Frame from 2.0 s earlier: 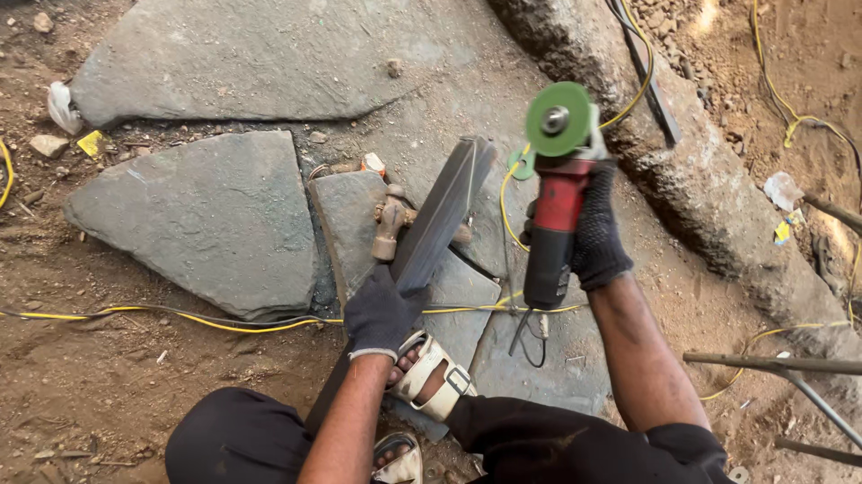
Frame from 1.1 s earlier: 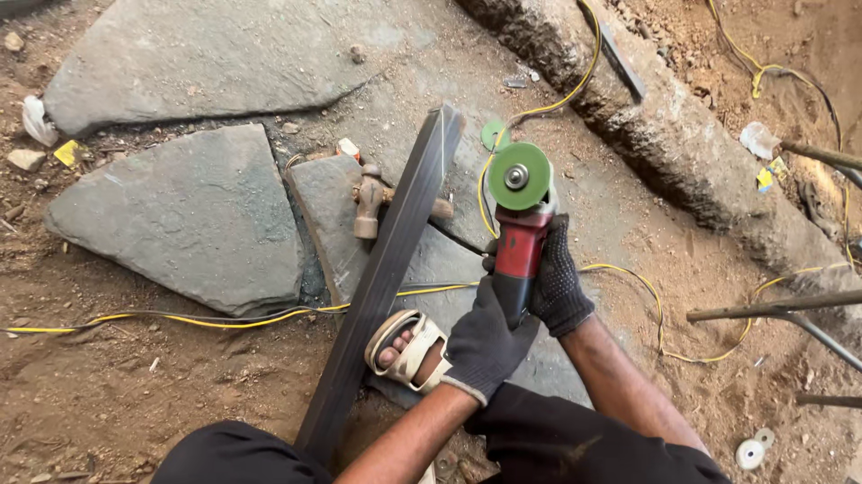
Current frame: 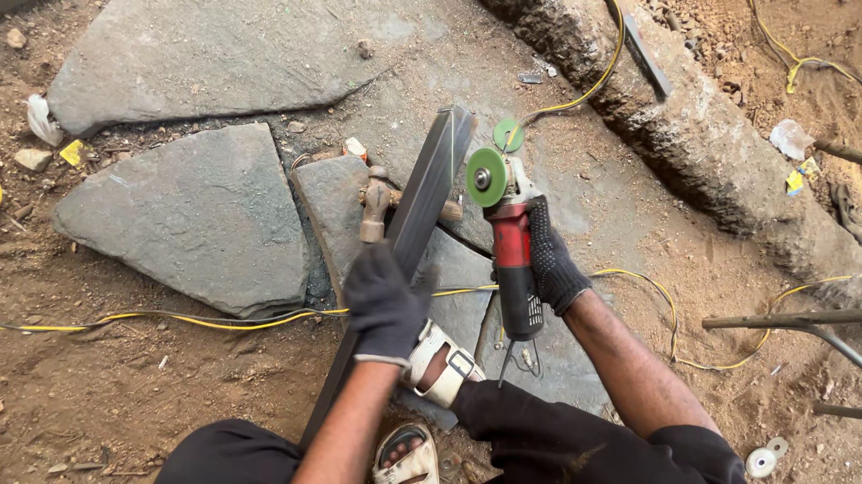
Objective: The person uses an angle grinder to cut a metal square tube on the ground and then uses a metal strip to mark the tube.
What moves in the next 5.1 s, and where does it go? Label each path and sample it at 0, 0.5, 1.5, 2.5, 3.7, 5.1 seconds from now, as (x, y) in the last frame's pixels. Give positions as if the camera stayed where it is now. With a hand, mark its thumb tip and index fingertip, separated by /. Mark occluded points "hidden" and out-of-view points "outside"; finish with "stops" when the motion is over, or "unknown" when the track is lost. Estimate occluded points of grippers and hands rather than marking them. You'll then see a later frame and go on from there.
long dark metal square tube: (392, 276) (392, 273) (399, 271) (398, 266) (403, 264) (405, 264)
left hand: (438, 265)/(384, 244) (417, 280)/(370, 263) (416, 275)/(373, 265) (419, 278)/(375, 262) stops
right hand: (542, 203)/(506, 229) (525, 202)/(496, 230) (516, 203)/(499, 227) (524, 197)/(500, 225) stops

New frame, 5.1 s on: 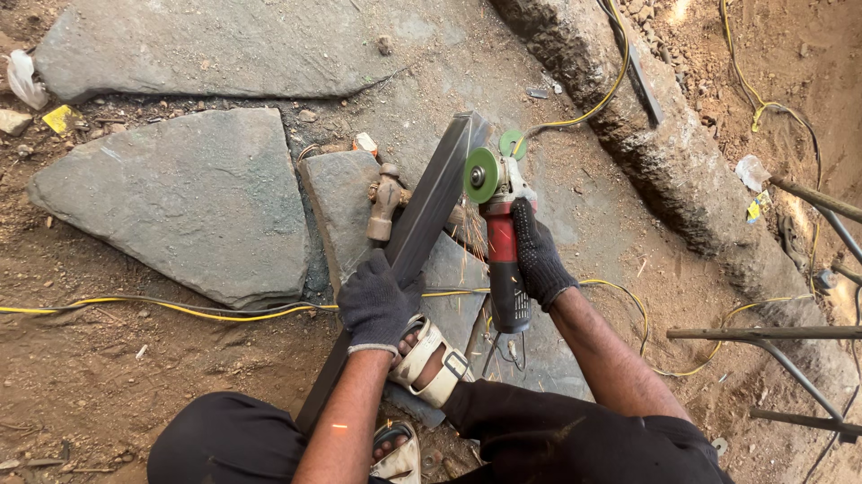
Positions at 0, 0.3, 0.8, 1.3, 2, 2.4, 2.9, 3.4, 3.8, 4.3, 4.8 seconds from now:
red and black angle grinder with green disc: (501, 237) (501, 237) (501, 234) (502, 232) (505, 218) (505, 217) (506, 211) (506, 216) (508, 211) stops
right hand: (523, 203)/(500, 221) (520, 201)/(500, 219) (519, 198)/(501, 222) (520, 194)/(501, 220) (530, 179)/(502, 202) (528, 179)/(502, 198) (533, 176)/(506, 193) (531, 181)/(503, 197) (531, 178)/(502, 194) stops

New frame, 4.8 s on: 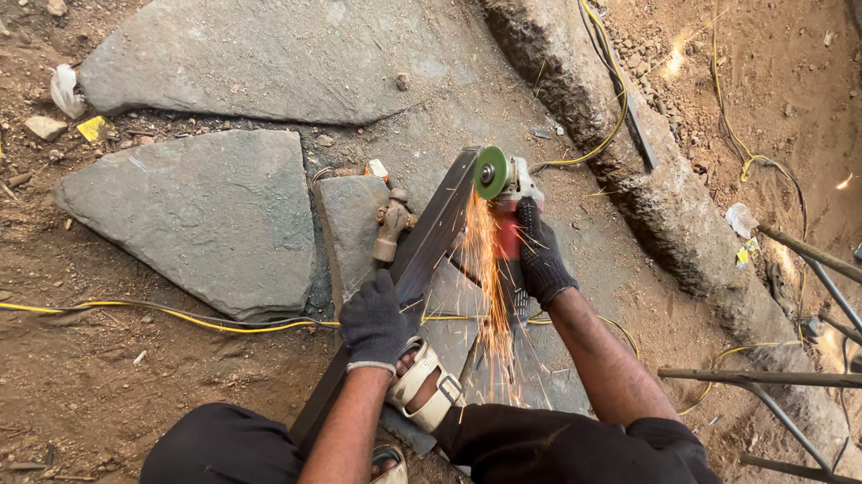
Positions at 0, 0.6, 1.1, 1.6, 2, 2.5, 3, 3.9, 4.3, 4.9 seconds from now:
red and black angle grinder with green disc: (508, 234) (506, 234) (507, 229) (559, 223) (555, 273) (565, 309) (559, 309) (543, 310) (513, 314) (511, 315)
long dark metal square tube: (404, 282) (404, 283) (405, 283) (400, 283) (377, 314) (391, 342) (391, 342) (400, 291) (389, 296) (404, 311)
left hand: (417, 304)/(382, 276) (420, 301)/(382, 282) (418, 302)/(381, 279) (414, 299)/(378, 281) (485, 324)/(435, 275) (554, 408)/(514, 362) (558, 407)/(516, 370) (414, 323)/(377, 289) (400, 318)/(371, 288) (432, 327)/(381, 299)
right hand: (527, 202)/(505, 220) (524, 201)/(504, 216) (523, 200)/(505, 220) (609, 194)/(545, 212) (612, 262)/(543, 266) (617, 296)/(546, 283) (609, 296)/(544, 288) (576, 293)/(529, 299) (535, 295)/(501, 303) (532, 294)/(500, 303)

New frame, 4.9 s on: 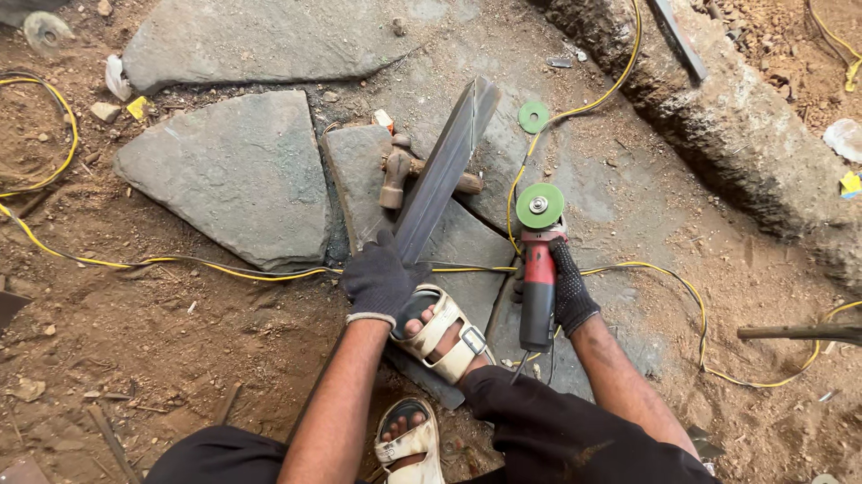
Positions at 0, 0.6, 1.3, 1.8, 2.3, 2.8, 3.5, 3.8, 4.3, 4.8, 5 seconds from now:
red and black angle grinder with green disc: (540, 263) (540, 230) (527, 230) (529, 221) (505, 228) (510, 219) (509, 222) (525, 210) (553, 236) (558, 247) (560, 247)
long dark metal square tube: (403, 251) (383, 270) (383, 270) (383, 270) (398, 250) (399, 248) (396, 250) (398, 252) (380, 241) (377, 250) (375, 254)
left hand: (431, 267)/(383, 242) (553, 317)/(510, 269) (542, 311)/(508, 276) (530, 303)/(493, 263) (420, 259)/(379, 247) (420, 257)/(382, 250) (417, 257)/(380, 254) (418, 261)/(380, 253) (394, 252)/(371, 232) (404, 257)/(367, 250) (408, 260)/(360, 254)
right hand: (560, 239)/(530, 254) (589, 213)/(526, 216) (577, 199)/(513, 214) (573, 183)/(517, 208) (528, 187)/(508, 211) (531, 178)/(512, 203) (529, 184)/(511, 207) (557, 176)/(523, 198) (596, 206)/(544, 229) (608, 219)/(548, 234) (612, 221)/(550, 235)

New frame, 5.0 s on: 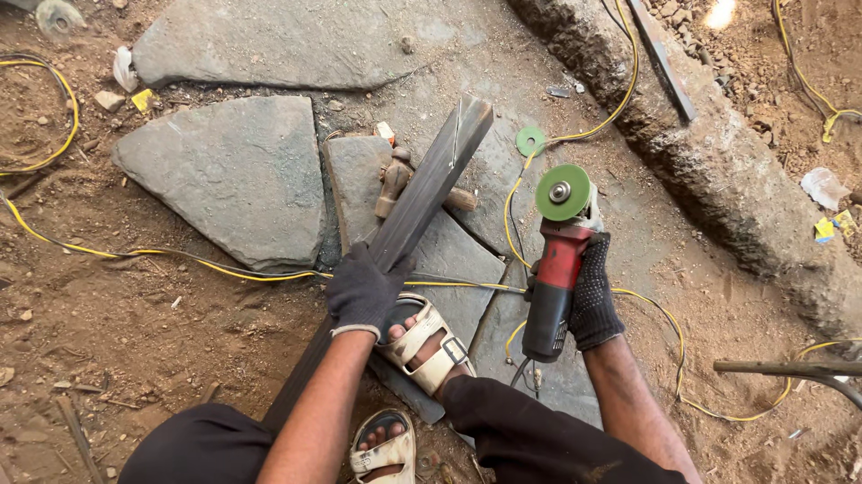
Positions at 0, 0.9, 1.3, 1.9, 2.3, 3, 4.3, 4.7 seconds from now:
red and black angle grinder with green disc: (559, 261) (598, 263) (597, 275) (598, 281) (599, 283) (592, 277) (561, 239) (561, 239)
long dark metal square tube: (381, 255) (360, 257) (364, 267) (353, 270) (345, 262) (255, 268) (266, 226) (268, 229)
left hand: (414, 263)/(365, 255) (373, 286)/(330, 258) (376, 293)/(340, 262) (369, 306)/(336, 268) (352, 290)/(341, 254) (330, 259)/(319, 227) (333, 235)/(307, 206) (350, 247)/(309, 214)
right hand: (611, 238)/(550, 249) (642, 243)/(581, 252) (639, 248)/(583, 251) (640, 253)/(588, 260) (635, 254)/(583, 262) (606, 246)/(602, 268) (478, 190)/(471, 183) (478, 194)/(478, 186)

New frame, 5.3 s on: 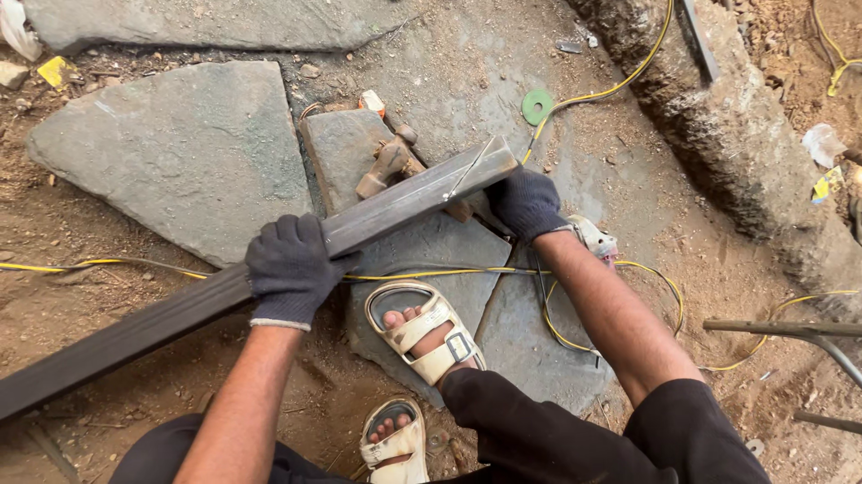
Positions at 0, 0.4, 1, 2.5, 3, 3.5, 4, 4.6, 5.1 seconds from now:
long dark metal square tube: (263, 270) (268, 278) (276, 301) (257, 384) (257, 384) (390, 348) (380, 341) (224, 380) (209, 323)
flat metal strip: (699, 40) (699, 40) (699, 40) (699, 40) (699, 40) (690, 129) (715, 106) (719, 178) (441, 178)
small piece of white chalk: hidden (516, 203) hidden (659, 369) (784, 454) hidden hidden hidden hidden
left hand: (360, 260)/(310, 233) (371, 268)/(319, 229) (342, 254)/(312, 254) (464, 405)/(441, 371) outside/(588, 423) (438, 397)/(418, 362) (442, 354)/(415, 321) (464, 309)/(447, 268) (415, 285)/(378, 214)
right hand: (490, 186)/(496, 181) (513, 206)/(519, 200) (602, 200)/(607, 199) (663, 377)/(662, 370) (796, 460)/(794, 455) (700, 208)/(693, 203) (698, 187)/(696, 181) (687, 306)/(678, 301) (498, 282)/(494, 281)

